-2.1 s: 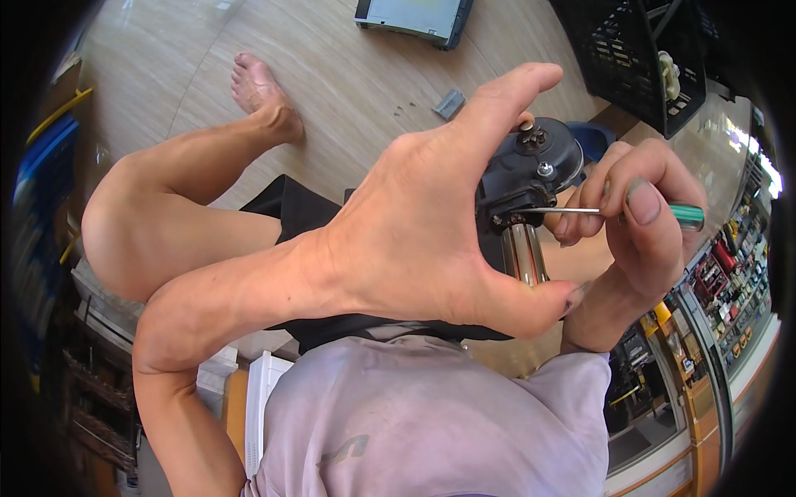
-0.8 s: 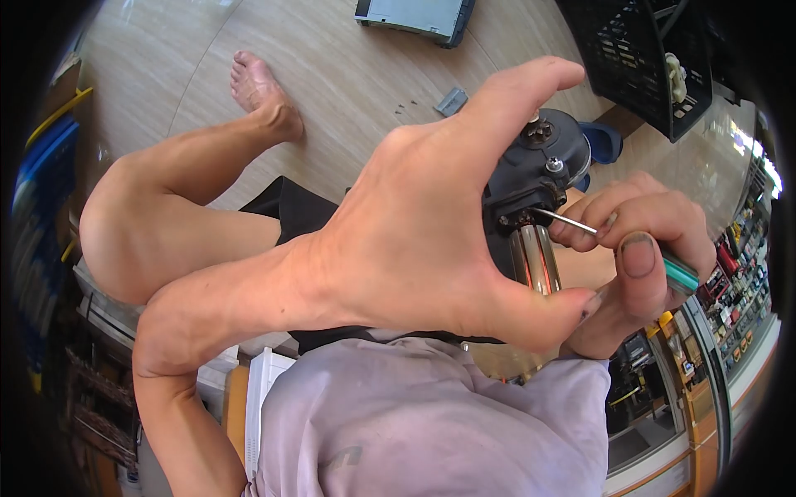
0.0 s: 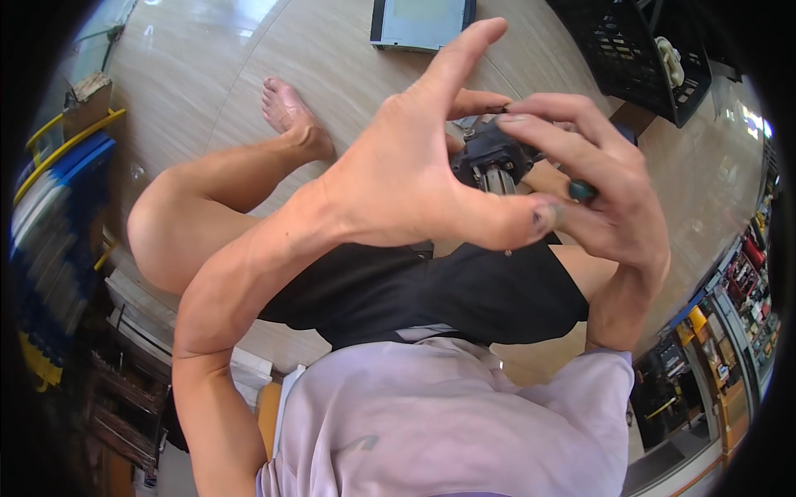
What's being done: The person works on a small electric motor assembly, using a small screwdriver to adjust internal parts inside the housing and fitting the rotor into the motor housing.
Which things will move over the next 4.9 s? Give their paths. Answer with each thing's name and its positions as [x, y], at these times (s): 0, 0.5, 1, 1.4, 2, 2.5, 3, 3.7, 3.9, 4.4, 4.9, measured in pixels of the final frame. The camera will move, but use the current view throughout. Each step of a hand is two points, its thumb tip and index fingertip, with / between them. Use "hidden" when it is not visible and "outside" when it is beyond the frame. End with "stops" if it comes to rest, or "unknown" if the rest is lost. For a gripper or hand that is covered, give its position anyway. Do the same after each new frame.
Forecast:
black motor gear housing: [493, 149] [457, 126] [502, 81] [501, 71] [480, 86] [472, 108] [486, 113] [485, 114] [486, 111] [489, 98] [492, 105]
metal rotor with copper windings: [499, 184] [503, 137] [464, 15] [462, 5] [447, 11] [472, 42] [465, 38] [471, 46] stops
small green-handled screwdriver: [580, 190] [518, 184] [486, 109] [502, 104] [504, 119] [640, 132] [613, 120] [587, 162] [567, 178] [546, 181] [577, 179]
left hand: [532, 219]/[484, 35] [537, 144]/[477, 2] outside outside outside/[451, 2] outside/[474, 18] [406, 3]/outside [413, 5]/[452, 2] outside outside outside
right hand: [537, 179]/[516, 118] [488, 157]/[508, 109] [472, 79]/[511, 61] [466, 63]/[513, 56] [448, 75]/[493, 34] [685, 104]/[617, 65] [606, 174]/[587, 77] [539, 102]/[549, 105] [525, 111]/[539, 112] [515, 114]/[528, 108] [537, 109]/[548, 105]

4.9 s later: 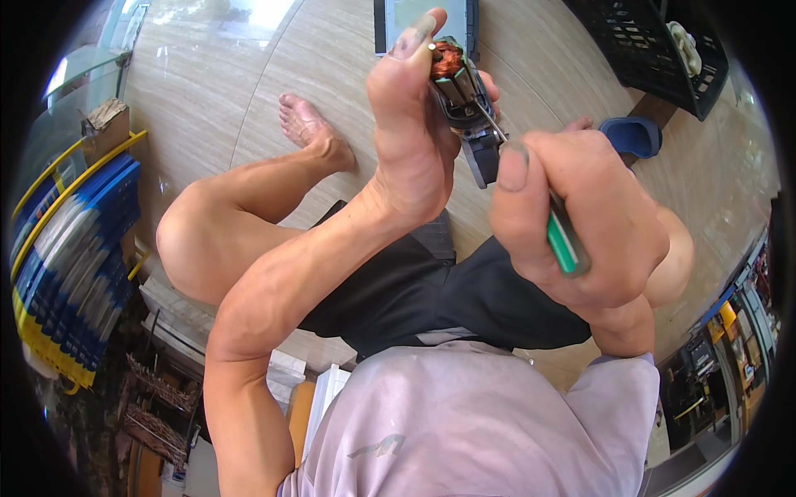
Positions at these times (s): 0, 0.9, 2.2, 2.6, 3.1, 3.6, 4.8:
black motor gear housing: [478, 137] [483, 128] [494, 126] [495, 126] [482, 126] [481, 127] [481, 176]
metal rotor with copper windings: [453, 77] [459, 80] [467, 90] [476, 88] [485, 90] [489, 76] [489, 87]
small green-handled screwdriver: [556, 226] [537, 227] [487, 238] [473, 237] [501, 231] [505, 251] [579, 244]
left hand: [311, 53]/[440, 15] [400, 29]/[456, 28] [438, 44]/[469, 39] [452, 42]/[474, 42] [444, 38]/[476, 41] [439, 15]/[486, 48] [433, 35]/[486, 46]
right hand: [514, 149]/[525, 146] [508, 156]/[517, 156] [492, 167]/[507, 168] [484, 164]/[499, 164] [483, 149]/[508, 157] [471, 159]/[489, 135] [529, 225]/[558, 168]

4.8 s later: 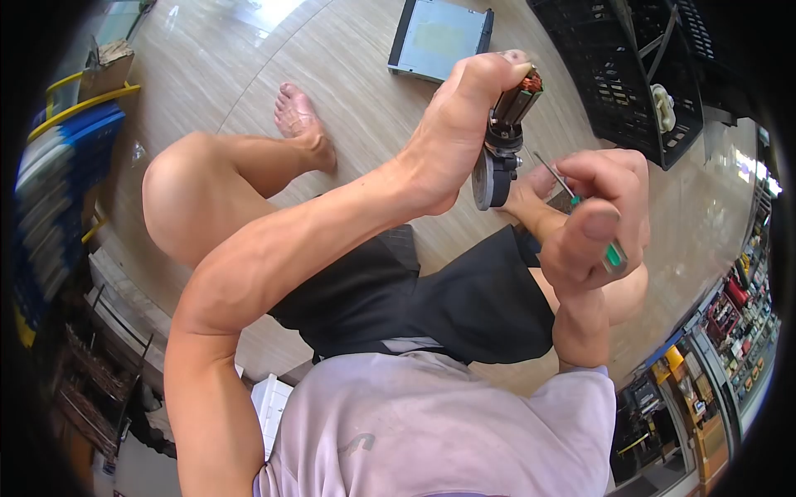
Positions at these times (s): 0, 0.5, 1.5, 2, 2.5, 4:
metal rotor with copper windings: [517, 99] [518, 94] [525, 98] [526, 109] [532, 114] [515, 103]
small green-handled screwdriver: [582, 211] [586, 208] [595, 206] [577, 236] [571, 242] [584, 208]
left hand: [503, 49]/[515, 72] [503, 42]/[514, 68] [519, 56]/[530, 94] [522, 67]/[530, 81] [521, 65]/[525, 85] [512, 52]/[523, 92]
right hand: [553, 187]/[565, 161] [571, 173]/[558, 170] [562, 151]/[542, 161] [541, 178]/[539, 183] [549, 185]/[539, 186] [553, 164]/[531, 163]

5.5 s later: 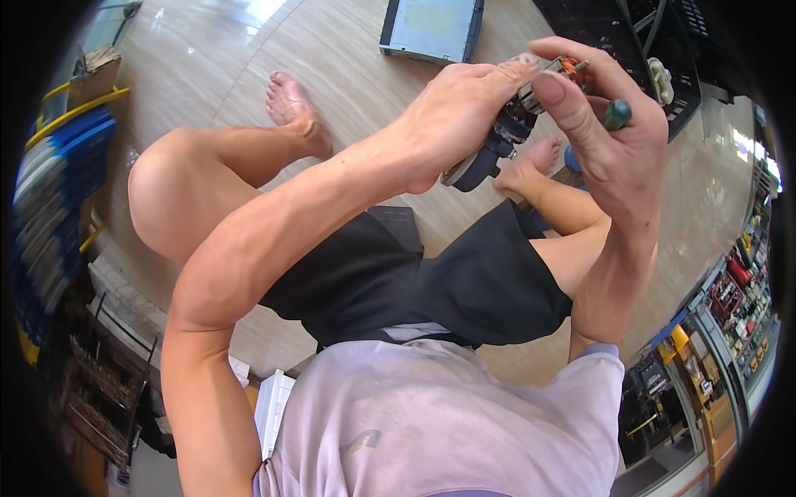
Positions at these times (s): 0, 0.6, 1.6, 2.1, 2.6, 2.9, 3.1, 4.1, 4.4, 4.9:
black motor gear housing: [490, 149] [502, 130] [496, 113] [486, 108] [468, 112] [452, 111] [424, 128] [421, 110] [427, 110] [435, 108]
metal rotor with copper windings: [551, 82] [581, 98] [569, 129] [559, 121] [549, 105] [521, 113] [474, 134] [472, 136] [485, 137] [469, 141]
small green-handled screwdriver: [614, 116] [652, 130] [631, 180] [622, 189] [590, 147] [543, 143] [492, 176] [488, 164] [501, 169] [476, 184]
left hand: [525, 59]/[534, 109] [511, 44]/[535, 90] [496, 26]/[493, 93] [472, 20]/[505, 82] [460, 23]/[494, 86] [472, 33]/[468, 91] [461, 57]/[412, 113] [467, 69]/[411, 96] [478, 61]/[415, 91] [475, 44]/[430, 94]
right hand: [549, 82]/[537, 48] [600, 94]/[580, 69] [562, 149]/[571, 99] [565, 141]/[568, 93] [554, 125]/[560, 78] [531, 132]/[533, 96] [464, 153]/[495, 130] [449, 143]/[471, 145] [462, 147]/[490, 147] [453, 154]/[479, 145]

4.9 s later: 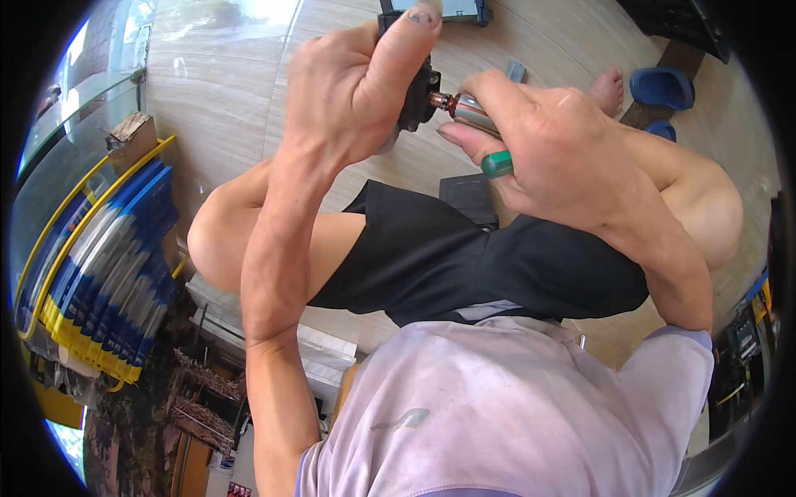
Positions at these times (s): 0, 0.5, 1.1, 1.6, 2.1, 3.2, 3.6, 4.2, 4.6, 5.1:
black motor gear housing: [417, 94] [414, 97] [415, 97] [434, 111] [470, 59] [496, 63] [492, 68] [503, 66] [512, 68] [517, 79]
metal rotor with copper windings: [478, 114] [473, 113] [472, 114] [482, 134] [525, 104] [540, 147] [523, 148] [515, 148] [532, 151] [529, 159]
small green-handled screwdriver: [499, 164] [494, 162] [497, 166] [547, 178] [591, 168] [583, 230] [563, 216] [546, 202] stops
left hand: [426, 3]/[409, 79] [401, 11]/[402, 74] [410, 8]/[404, 78] [440, 14]/[464, 86] [469, 34]/[483, 45] [526, 238]/[503, 27] [526, 254]/[495, 20] [534, 257]/[505, 44] [539, 245]/[501, 38] [532, 262]/[527, 58]
right hand: [464, 135]/[490, 117] [456, 133]/[491, 119] [464, 131]/[491, 111] [473, 162]/[451, 107] [503, 118]/[492, 65] [510, 145]/[520, 101] [500, 139]/[506, 94] [503, 154]/[510, 97] [500, 163]/[523, 106] [499, 166]/[522, 116]

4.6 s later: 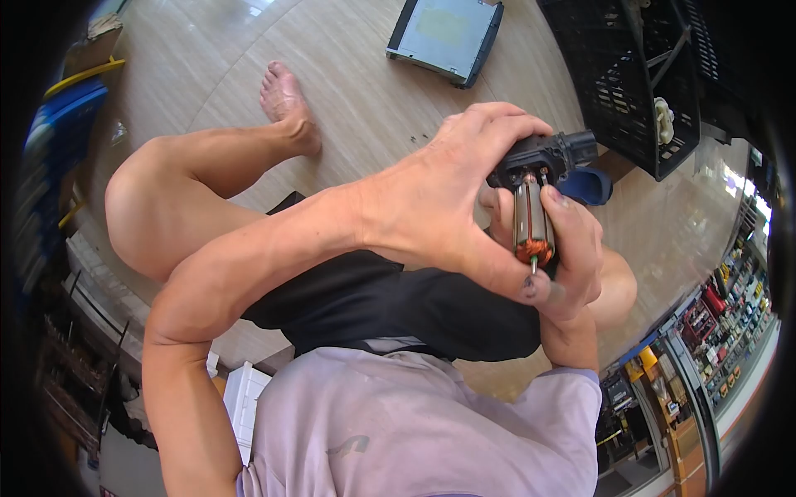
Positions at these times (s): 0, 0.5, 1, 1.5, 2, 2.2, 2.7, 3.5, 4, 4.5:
black motor gear housing: [537, 159] [539, 169] [541, 185] [533, 178] [515, 182] [522, 192] [518, 185] [497, 155] [483, 143] [502, 161]
metal rotor with copper windings: [531, 222] [528, 227] [527, 243] [525, 239] [509, 237] [516, 247] [520, 246] [518, 211] [523, 161] [555, 144]
small green-handled screwdriver: [537, 262] [542, 263] [542, 291] [546, 285] [654, 205] [627, 211] [604, 206] [600, 233] [590, 184] [627, 139]
left hand: [513, 291]/[530, 129] [517, 302]/[539, 152] [506, 312]/[553, 165] [509, 308]/[538, 158] [504, 293]/[520, 167] [507, 302]/[528, 173] [503, 295]/[525, 164] [511, 252]/[488, 135] [481, 202]/[481, 125] [524, 211]/[505, 173]
right hand: [499, 222]/[554, 195] [498, 224]/[551, 202] [500, 245]/[546, 215] [499, 237]/[535, 208] [709, 230]/[654, 168] [693, 226]/[624, 184] [655, 208]/[593, 184] [565, 242]/[571, 175] [528, 155]/[531, 141] [586, 104]/[560, 118]

